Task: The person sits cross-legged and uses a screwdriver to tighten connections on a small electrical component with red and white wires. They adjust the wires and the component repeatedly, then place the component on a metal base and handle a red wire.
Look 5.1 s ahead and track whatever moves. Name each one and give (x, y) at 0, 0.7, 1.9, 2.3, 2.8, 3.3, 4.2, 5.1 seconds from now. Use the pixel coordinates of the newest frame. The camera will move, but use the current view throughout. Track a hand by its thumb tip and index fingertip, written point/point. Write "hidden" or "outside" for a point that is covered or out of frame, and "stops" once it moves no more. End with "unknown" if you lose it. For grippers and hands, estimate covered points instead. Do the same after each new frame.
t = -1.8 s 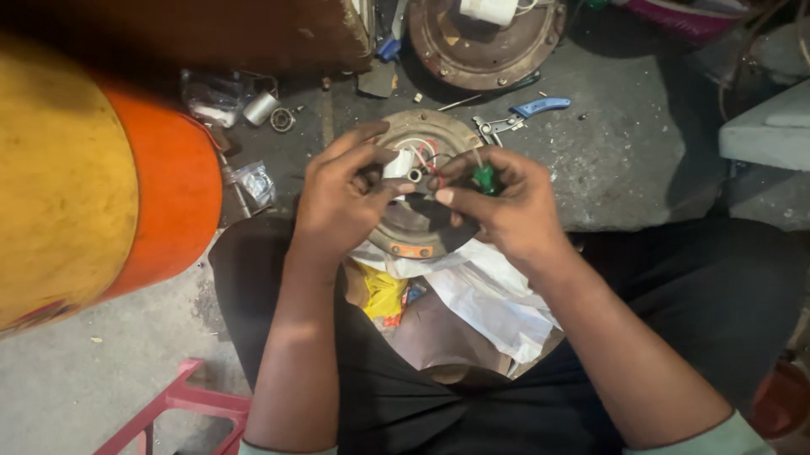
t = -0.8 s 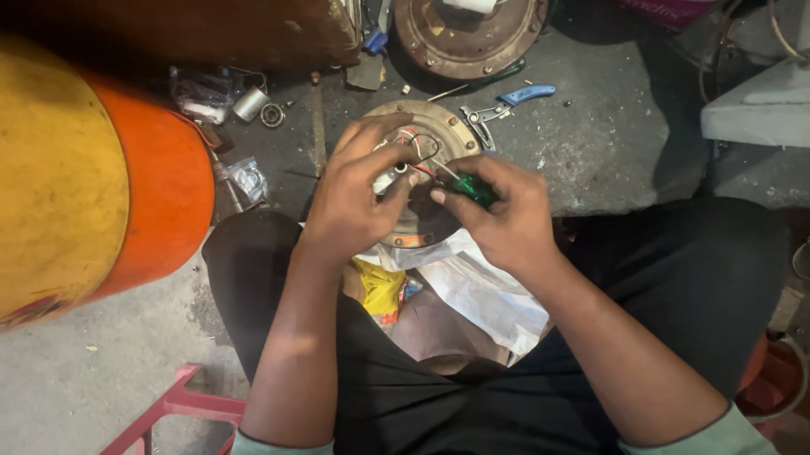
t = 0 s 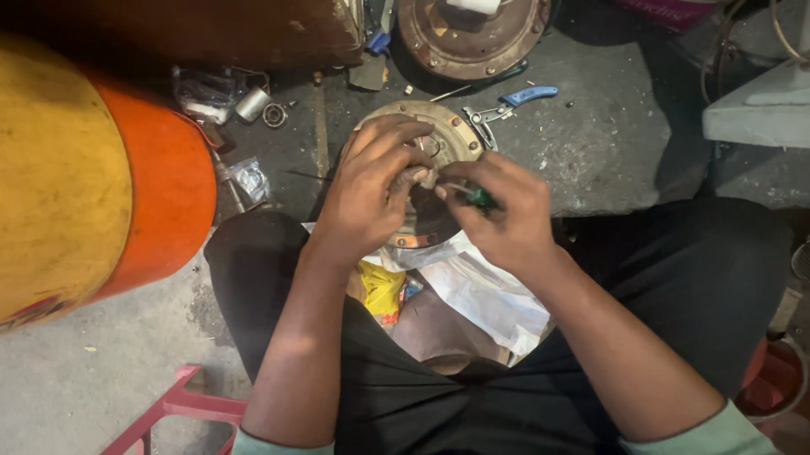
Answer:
green-handled screwdriver: (471, 195) (450, 210) (467, 182) (480, 182) (483, 168) (480, 156) (454, 173) (455, 167)
left hand: (408, 183)/(427, 165) (413, 165)/(426, 148) (408, 174)/(419, 162) (406, 177)/(424, 163) (411, 182)/(417, 169) (407, 204)/(405, 180) (415, 192)/(401, 176) (413, 189)/(404, 186)
right hand: (447, 192)/(447, 172) (433, 196)/(433, 167) (441, 180)/(443, 160) (450, 183)/(451, 167) (445, 174)/(447, 191) (444, 162)/(452, 173) (430, 189)/(420, 188) (432, 184)/(425, 184)

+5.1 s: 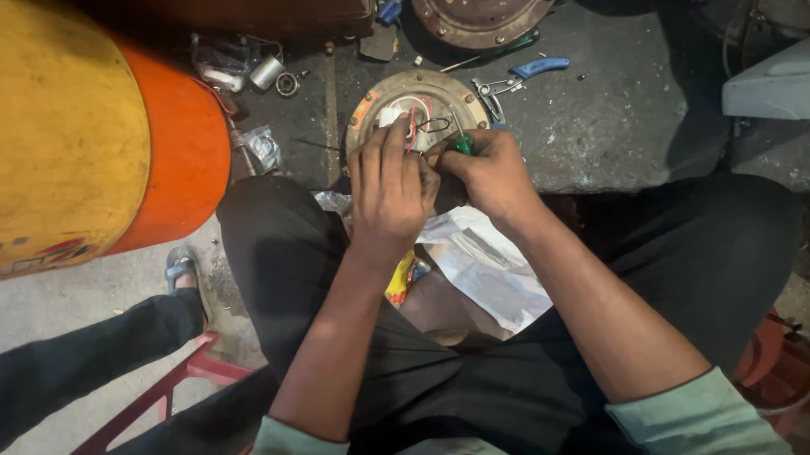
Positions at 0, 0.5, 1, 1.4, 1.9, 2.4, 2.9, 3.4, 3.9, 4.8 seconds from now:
green-handled screwdriver: (463, 142) (464, 142) (462, 142) (463, 143) (463, 153) (456, 153) (436, 147) (426, 146) (429, 153) (423, 135)
left hand: (419, 162)/(410, 157) (420, 156)/(410, 154) (423, 154)/(412, 155) (418, 152)/(408, 154) (425, 162)/(411, 155) (425, 164)/(412, 152) (404, 151)/(395, 142) (392, 144)/(381, 137) (390, 144)/(382, 135) (387, 139)/(378, 132)
right hand: (440, 159)/(432, 158) (441, 158)/(435, 159) (442, 158)/(434, 158) (439, 156)/(432, 155) (455, 157)/(462, 146) (456, 158)/(457, 152) (431, 150)/(435, 147) (417, 151)/(422, 138) (422, 161)/(425, 143) (424, 138)/(427, 136)

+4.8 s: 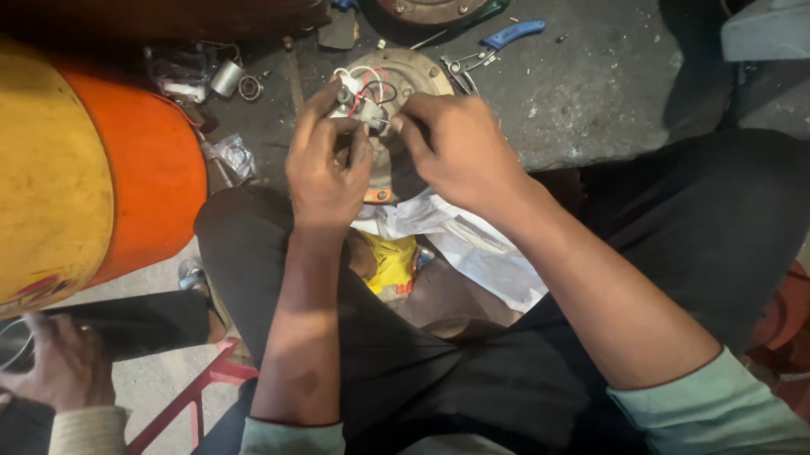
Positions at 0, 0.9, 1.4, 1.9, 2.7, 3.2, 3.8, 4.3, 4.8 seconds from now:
green-handled screwdriver: (397, 124) (421, 138) (409, 140) stops
left hand: (363, 131)/(352, 126) (372, 142)/(363, 134) (377, 143)/(369, 143) (387, 153)/(375, 150) (385, 154)/(374, 151) (386, 154)/(373, 146) (375, 154)/(369, 139) (373, 154)/(371, 149) (369, 145)/(368, 116)
right hand: (399, 126)/(403, 124) (408, 148)/(417, 128) (414, 137)/(418, 133) (415, 143)/(420, 135) stops

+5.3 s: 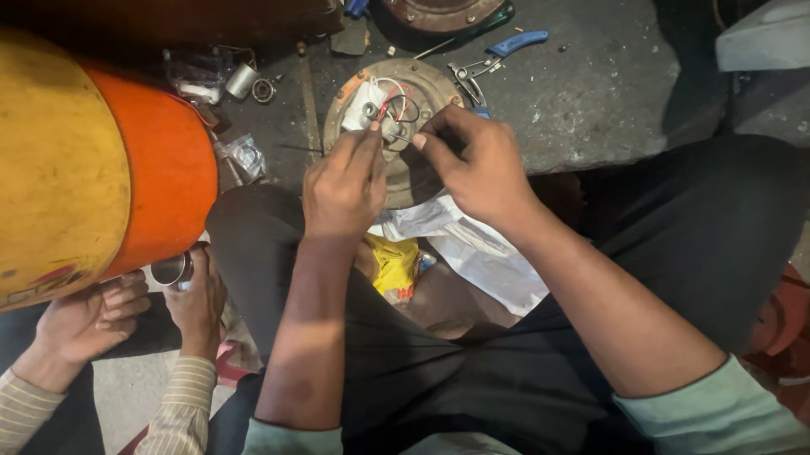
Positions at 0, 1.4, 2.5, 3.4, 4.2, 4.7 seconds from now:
green-handled screwdriver: (413, 140) (427, 151) (439, 160) (422, 151) (415, 144) (421, 139)

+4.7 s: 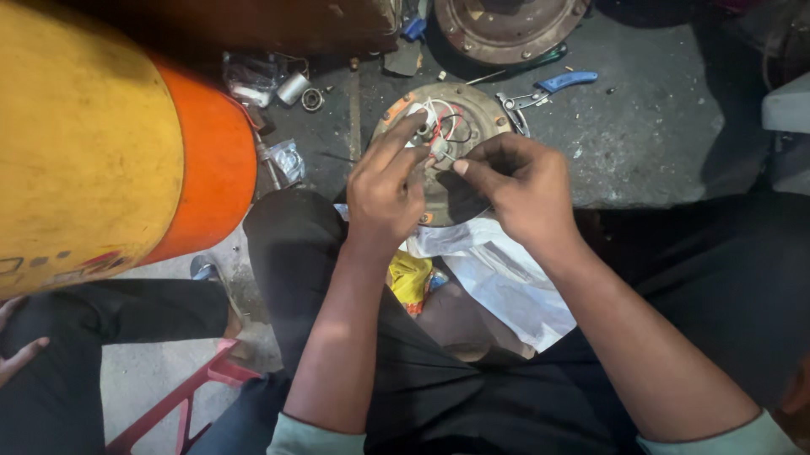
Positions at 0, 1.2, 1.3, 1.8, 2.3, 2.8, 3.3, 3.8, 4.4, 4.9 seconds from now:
left hand: (418, 164)/(424, 150) (429, 159)/(417, 143) (427, 158)/(418, 141) (426, 154)/(415, 136) (424, 153)/(415, 136) (426, 153)/(418, 134) (431, 153)/(420, 134) (430, 153)/(418, 137) (430, 151)/(417, 133) (431, 151)/(415, 131)
right hand: (461, 165)/(468, 163) (451, 182)/(456, 159) (452, 177)/(455, 159) (447, 173)/(449, 157) (440, 157)/(451, 163) (448, 154)/(456, 151) (452, 163)/(461, 157) (452, 164)/(460, 155) (454, 151)/(449, 160) (453, 173)/(458, 153)

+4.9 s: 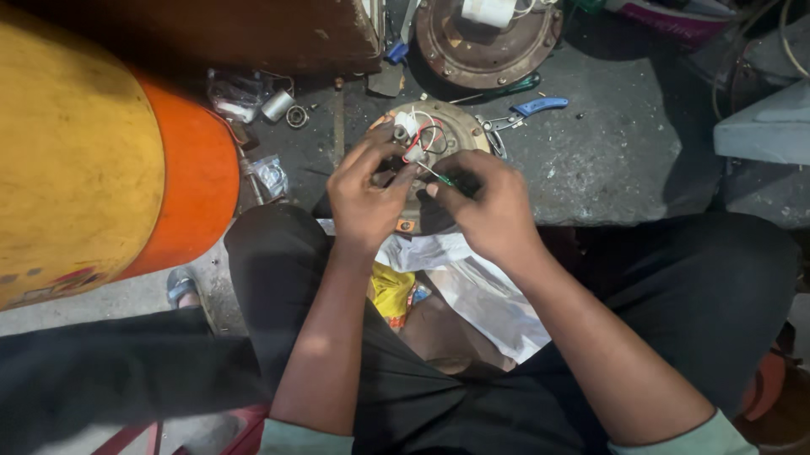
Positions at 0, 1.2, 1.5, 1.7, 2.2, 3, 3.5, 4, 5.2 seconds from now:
green-handled screwdriver: (442, 178) (437, 179) (450, 195) (444, 190) (529, 129) stops
round beige fan motor with capacitor and wires: (427, 166) (426, 164) (424, 165) (424, 166) (424, 171) (422, 170) (417, 156) (408, 138) (407, 147)
left hand: (413, 168)/(398, 149) (411, 165)/(399, 149) (411, 171)/(400, 155) (412, 169)/(402, 152) (424, 189)/(407, 176) (397, 177)/(376, 152) (403, 185)/(369, 144) (416, 132)/(384, 78) (387, 97)/(367, 101)
right hand: (434, 190)/(440, 170) (429, 180)/(430, 172) (440, 169)/(434, 175) (428, 182)/(437, 180) (530, 169)/(538, 101) (466, 221)/(467, 149) (458, 204)/(463, 136) (440, 170)/(471, 114) (478, 132)/(475, 123)

